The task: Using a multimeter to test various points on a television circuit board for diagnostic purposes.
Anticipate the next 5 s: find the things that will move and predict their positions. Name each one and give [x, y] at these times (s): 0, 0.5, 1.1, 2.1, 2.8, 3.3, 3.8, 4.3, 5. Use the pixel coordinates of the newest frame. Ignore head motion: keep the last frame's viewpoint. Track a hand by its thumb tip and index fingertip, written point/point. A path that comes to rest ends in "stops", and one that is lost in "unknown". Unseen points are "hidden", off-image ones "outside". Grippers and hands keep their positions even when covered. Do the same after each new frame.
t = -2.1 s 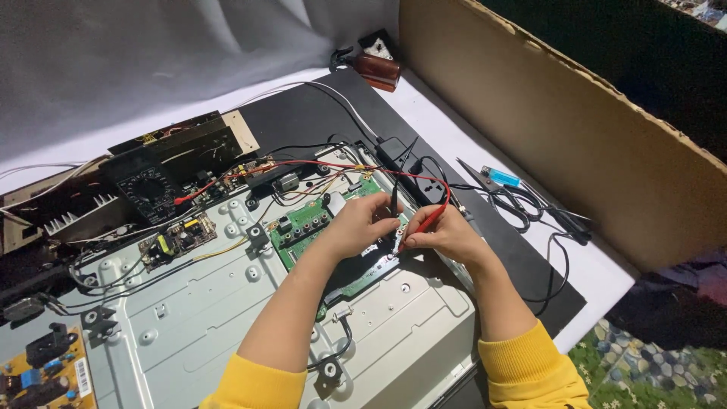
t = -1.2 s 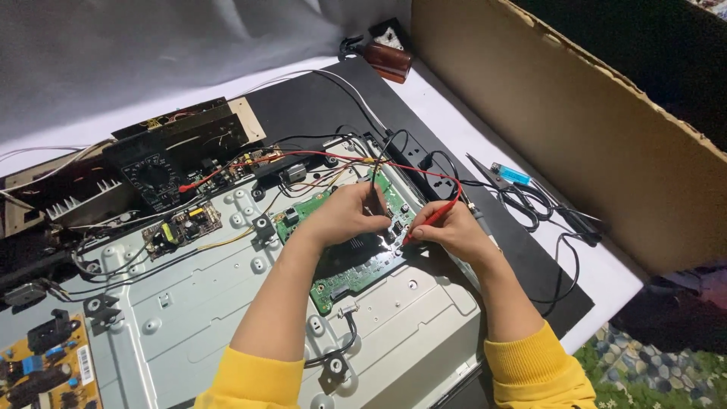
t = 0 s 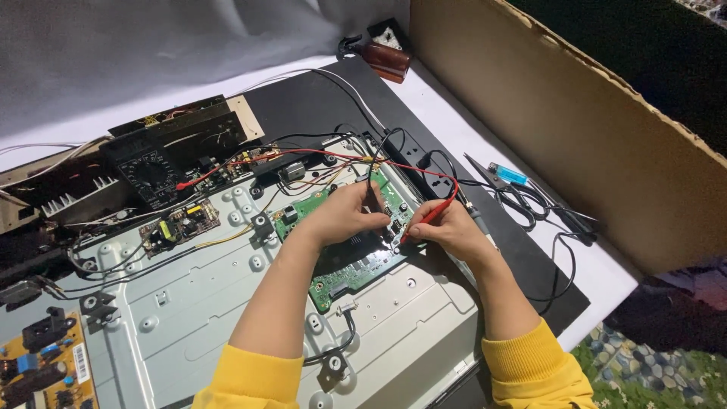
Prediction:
red multimeter probe: [429, 217] [439, 223] [420, 245] [428, 233] [426, 232] [430, 234] [429, 234] [431, 231] [424, 228]
right hand: [406, 231]/[408, 226] [416, 231]/[416, 225] [398, 251]/[401, 251] [400, 243]/[401, 240] [400, 240]/[401, 239] [403, 244]/[403, 241] [401, 242]/[403, 241] [401, 241]/[404, 241] [399, 236]/[402, 237]

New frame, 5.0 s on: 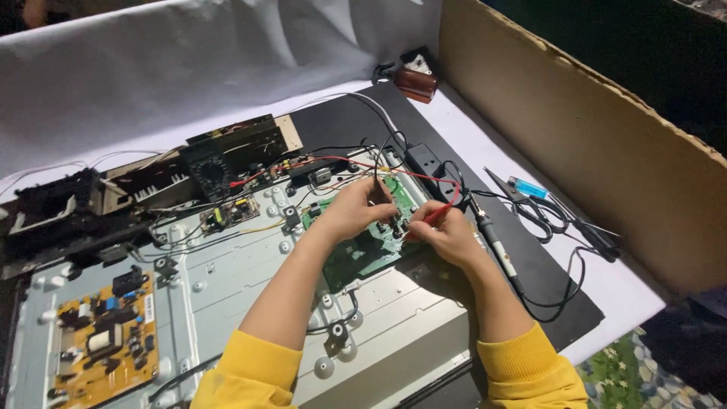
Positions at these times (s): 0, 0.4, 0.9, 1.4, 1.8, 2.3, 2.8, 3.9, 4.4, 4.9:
black multimeter probe: [377, 194] [360, 209] [360, 220] [358, 220] [354, 220] [354, 222] [355, 223] [351, 220] [350, 218] [346, 216]
left hand: [397, 213]/[391, 203] [377, 223]/[373, 213] [382, 231]/[372, 226] [378, 235]/[370, 228] [377, 232]/[368, 226] [377, 232]/[368, 228] [379, 234]/[367, 230] [372, 223]/[360, 221] [370, 224]/[359, 221] [366, 216]/[354, 216]
right hand: [407, 225]/[410, 226] [412, 242]/[416, 227] [415, 241]/[415, 228] [414, 238]/[416, 228] [414, 237]/[416, 228] [415, 239]/[415, 230] [414, 238]/[414, 230] [408, 237]/[408, 228] [409, 235]/[410, 227] [400, 219]/[401, 213]

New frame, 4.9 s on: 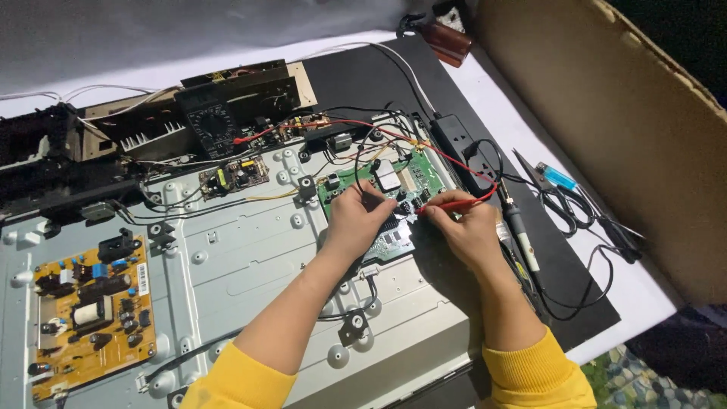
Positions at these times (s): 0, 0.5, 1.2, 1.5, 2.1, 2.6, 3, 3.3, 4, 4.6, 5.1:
red multimeter probe: [450, 206] [455, 204] [459, 198] [461, 196] [462, 194] [465, 193] [464, 196] [464, 194] [462, 195] [459, 197] [456, 197]
black multimeter probe: [373, 200] [376, 201] [381, 205] [381, 206] [383, 204] [390, 199] [380, 203] stops
left hand: [392, 202]/[380, 200] [397, 207]/[384, 204] [401, 207]/[389, 207] [400, 206]/[389, 206] [400, 206]/[389, 205] [409, 204]/[399, 204] [403, 206]/[396, 209] [400, 205]/[392, 209] stops
right hand: [428, 208]/[429, 202] [435, 204]/[434, 196] [439, 202]/[440, 191] [443, 201]/[445, 192] [444, 199]/[447, 191] [446, 197]/[450, 192] [445, 199]/[445, 201] [441, 199]/[441, 202] [441, 198]/[442, 200] [441, 199]/[440, 201] [438, 200]/[441, 195]

